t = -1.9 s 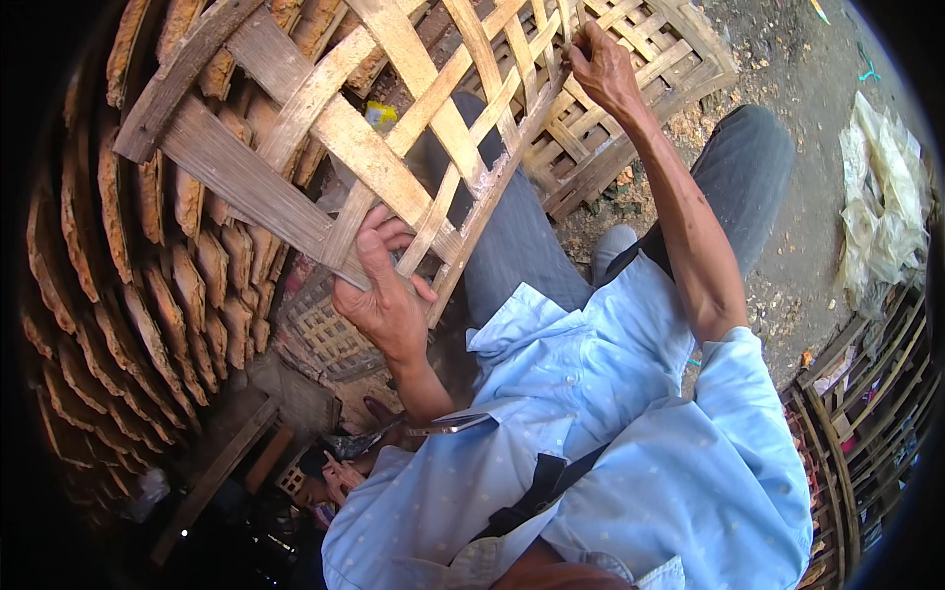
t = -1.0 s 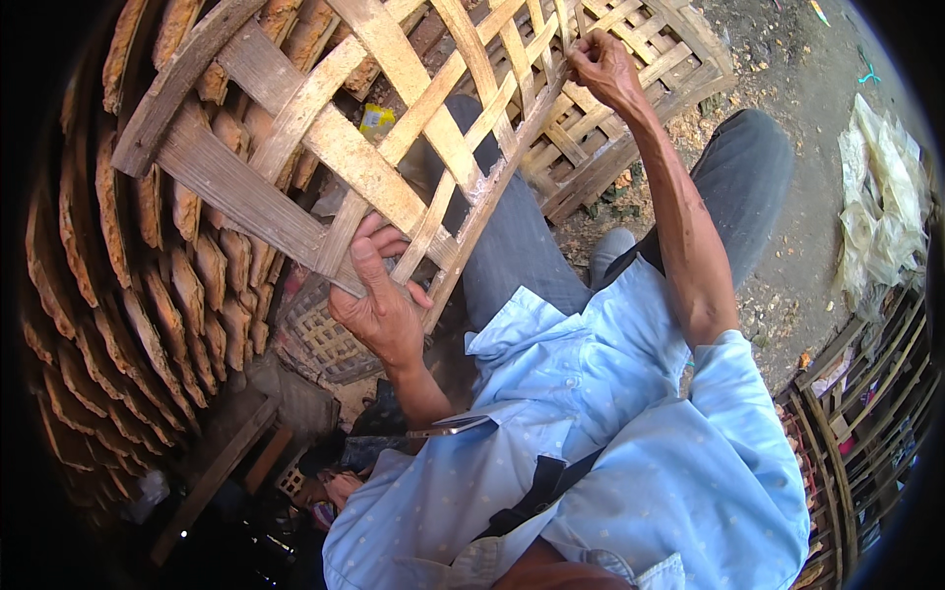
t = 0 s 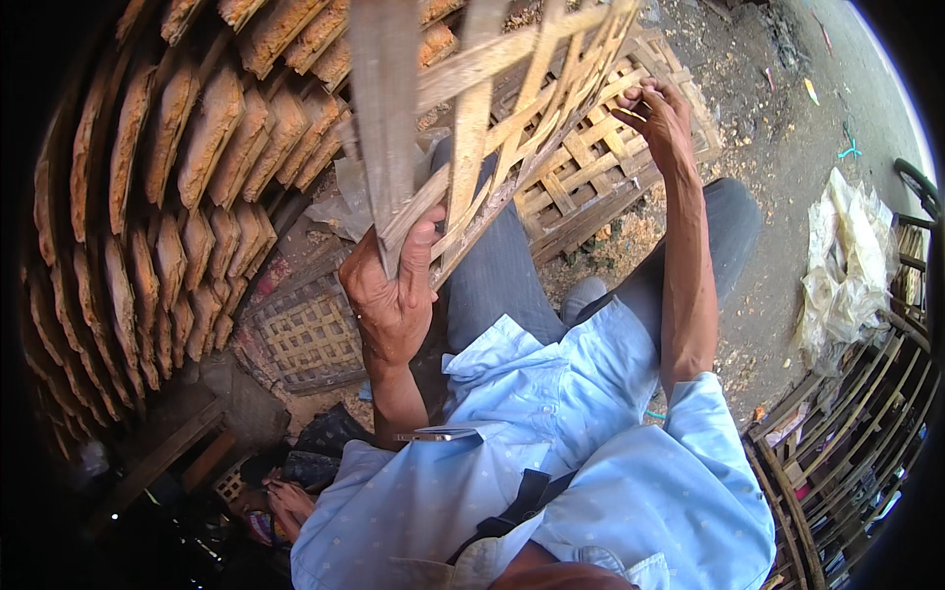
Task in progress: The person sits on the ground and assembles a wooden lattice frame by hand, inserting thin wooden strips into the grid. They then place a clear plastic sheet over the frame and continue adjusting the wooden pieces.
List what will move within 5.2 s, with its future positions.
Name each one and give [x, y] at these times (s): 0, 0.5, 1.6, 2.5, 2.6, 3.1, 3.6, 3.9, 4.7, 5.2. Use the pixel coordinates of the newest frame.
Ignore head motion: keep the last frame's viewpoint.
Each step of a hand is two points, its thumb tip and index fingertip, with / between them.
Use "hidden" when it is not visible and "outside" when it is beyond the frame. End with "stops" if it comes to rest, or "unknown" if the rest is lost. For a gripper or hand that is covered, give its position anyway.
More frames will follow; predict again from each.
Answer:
woven bamboo lattice panel: [475, 103] [616, 212] [447, 127] [536, 126] [555, 126] [577, 135] [602, 144] [594, 142] [613, 160] [596, 153]
left hand: [430, 225]/[427, 196] [450, 237]/[488, 214] [253, 122]/[276, 78] outside outside outside unknown
right hand: [645, 83]/[636, 81] [697, 162]/[680, 153] [668, 183]/[658, 189] [682, 13]/[664, 4] [673, 12]/[661, 1] [675, 19]/[665, 17] [671, 32]/[668, 30] [684, 35]/[678, 42] [667, 27]/[648, 25] [679, 31]/[660, 31]

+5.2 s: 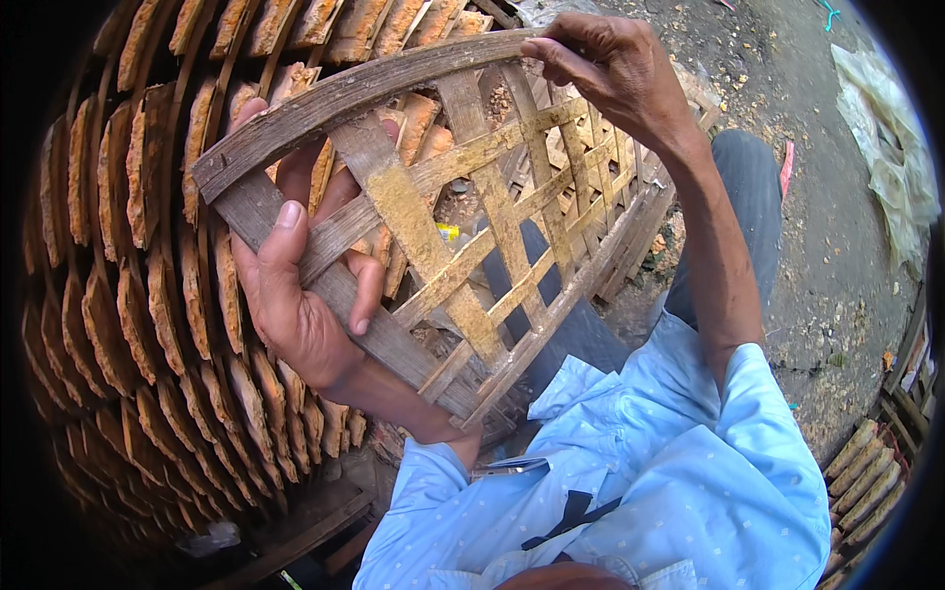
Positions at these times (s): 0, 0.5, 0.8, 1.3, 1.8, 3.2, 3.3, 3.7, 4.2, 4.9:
woven bamboo lattice panel: [465, 214] [467, 204] [460, 205] [461, 205] [464, 209] [407, 238] [406, 241] [415, 224] stops
right hand: [534, 51]/[536, 57] [558, 44]/[569, 52] [541, 44]/[552, 50] [532, 48]/[540, 52] [548, 51]/[556, 54] [344, 119]/[337, 102] [343, 119]/[336, 102] [440, 81]/[452, 77] [474, 74]/[482, 64] [475, 85]/[482, 79]

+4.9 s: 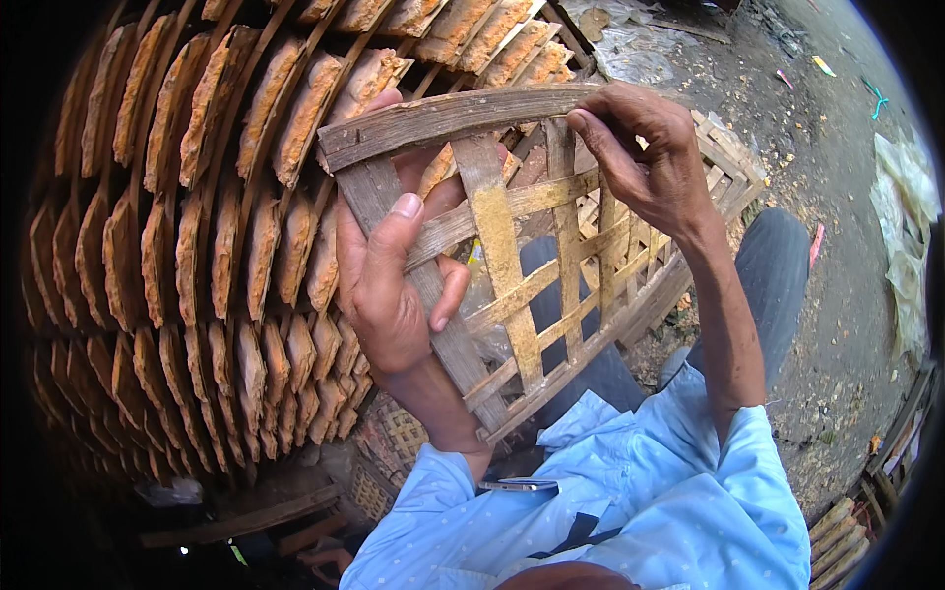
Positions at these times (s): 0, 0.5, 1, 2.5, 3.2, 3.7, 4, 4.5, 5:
woven bamboo lattice panel: [520, 239] [516, 235] [529, 257] [514, 251] [506, 250] [510, 244] [512, 252] [512, 253] [503, 255]
thin wooden sliver: hidden hidden hidden [555, 50] [564, 107] [568, 140] hidden hidden hidden
left hand: [409, 201]/[379, 105] [391, 208]/[430, 120] [554, 166]/[532, 121] [347, 250]/[432, 144] [356, 247]/[366, 164] [357, 253]/[364, 166] [352, 251]/[360, 168] [353, 263]/[360, 179] [344, 269]/[353, 182]
right hand: [580, 124]/[585, 120] [577, 76]/[583, 70] [567, 59]/[572, 65] [563, 67]/[565, 69] [610, 190]/[604, 180] [582, 150]/[579, 142] [644, 131]/[642, 137] [639, 126]/[636, 122] [605, 125]/[602, 121]

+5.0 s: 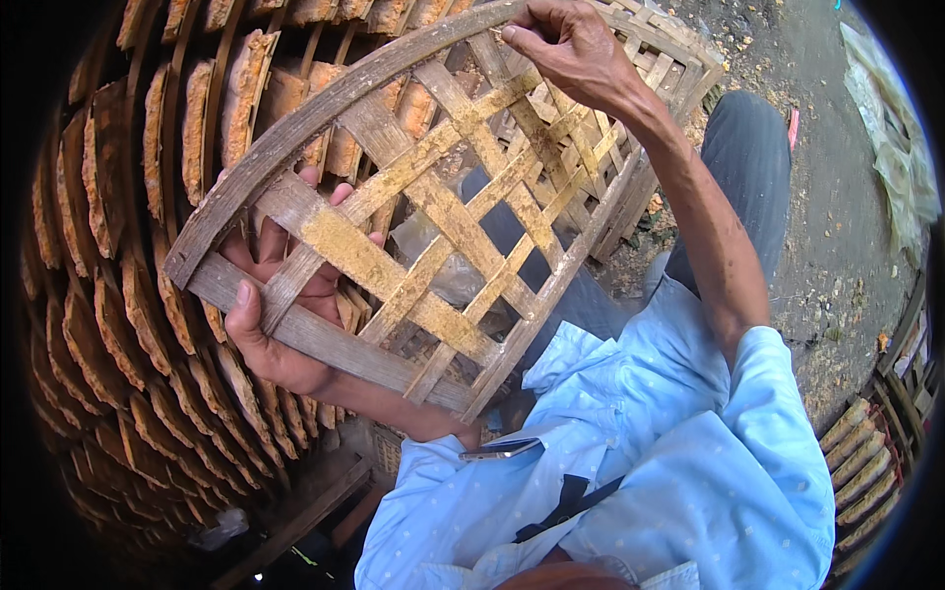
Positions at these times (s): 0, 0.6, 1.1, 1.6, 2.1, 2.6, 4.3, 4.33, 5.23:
woven bamboo lattice panel: [413, 209] [426, 239] [421, 256] [421, 268] [427, 262] [426, 260] [421, 259] stops
left hand: [237, 292]/[232, 187] [220, 270]/[236, 165] [252, 261]/[240, 148] [251, 255]/[252, 155] [232, 234]/[248, 145] [241, 240]/[255, 160] [226, 291]/[236, 146] [226, 291]/[236, 145] [224, 269]/[272, 139]
right hand: [518, 26]/[516, 23] [621, 181]/[620, 173] [591, 230]/[585, 227] [572, 244]/[579, 240] [598, 220]/[610, 218] [602, 216]/[609, 215] [633, 197]/[636, 191] [632, 198]/[633, 192] [601, 222]/[616, 226]

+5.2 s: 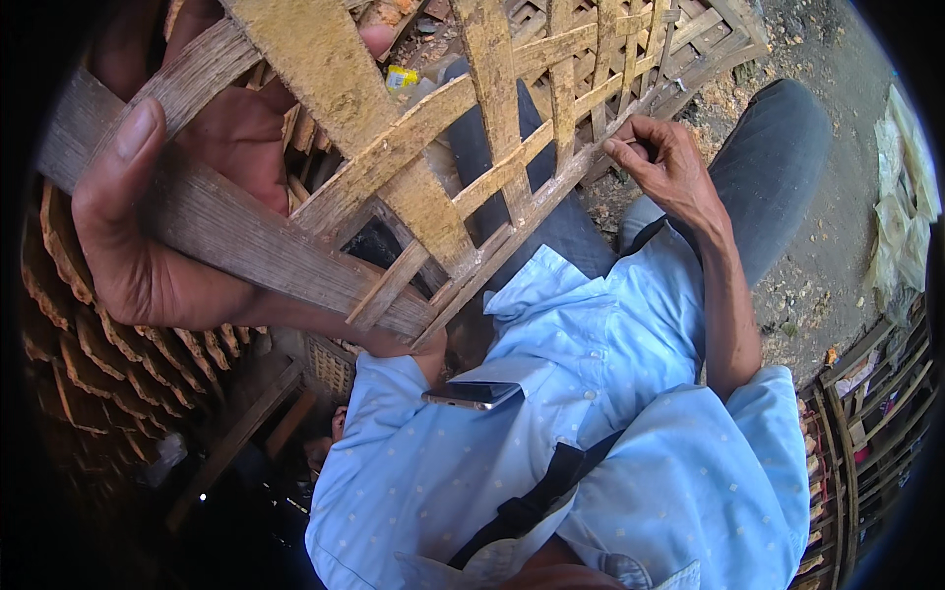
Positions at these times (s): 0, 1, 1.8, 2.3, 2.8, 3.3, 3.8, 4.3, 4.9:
woven bamboo lattice panel: [406, 133] hidden [393, 167] [404, 149] [395, 159] stops
thin wooden sliver: [620, 142] hidden hidden [519, 246] [543, 205] [488, 247] [543, 226] [532, 216] [545, 192]
right hand: [608, 144]/[621, 153] [584, 176]/[593, 178] [526, 244]/[528, 235] [540, 240]/[550, 231] [567, 225]/[557, 216] [515, 247]/[510, 234] [558, 227]/[558, 218] [548, 209]/[543, 197] [567, 179]/[569, 174]

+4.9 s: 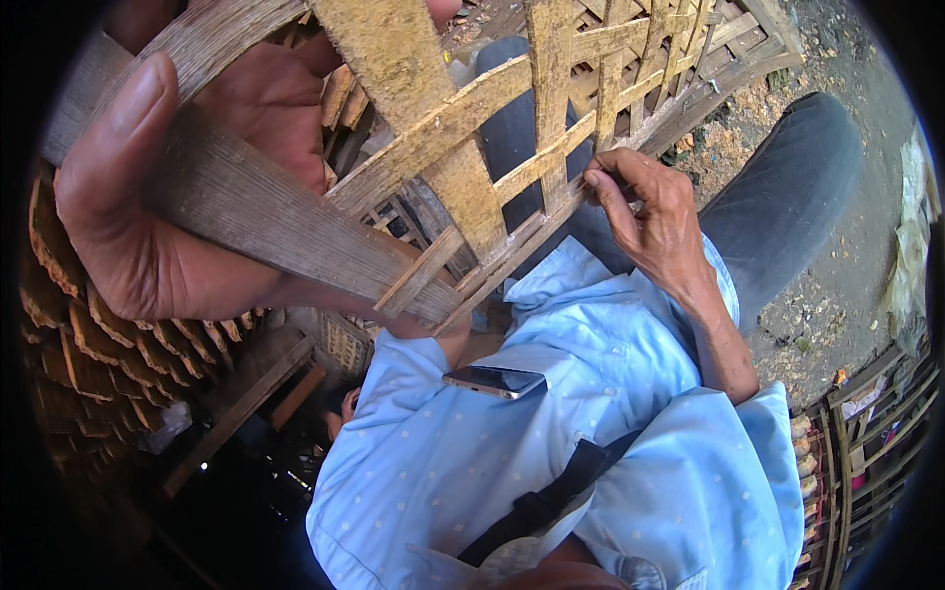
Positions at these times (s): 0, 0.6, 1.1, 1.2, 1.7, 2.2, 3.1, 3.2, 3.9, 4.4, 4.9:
woven bamboo lattice panel: [440, 130] [450, 120] [446, 119] [444, 124] [447, 123] [448, 111] [453, 99] [453, 100] [488, 76] [461, 90] [446, 98]
right hand: [601, 171]/[604, 166] [650, 127]/[647, 127] [625, 133]/[630, 130] [643, 122]/[644, 119] [656, 113]/[651, 111] [651, 115]/[652, 111] [659, 103]/[663, 106] [658, 102]/[661, 107] [685, 65]/[690, 66] [685, 76]/[690, 79] [684, 84]/[688, 82]

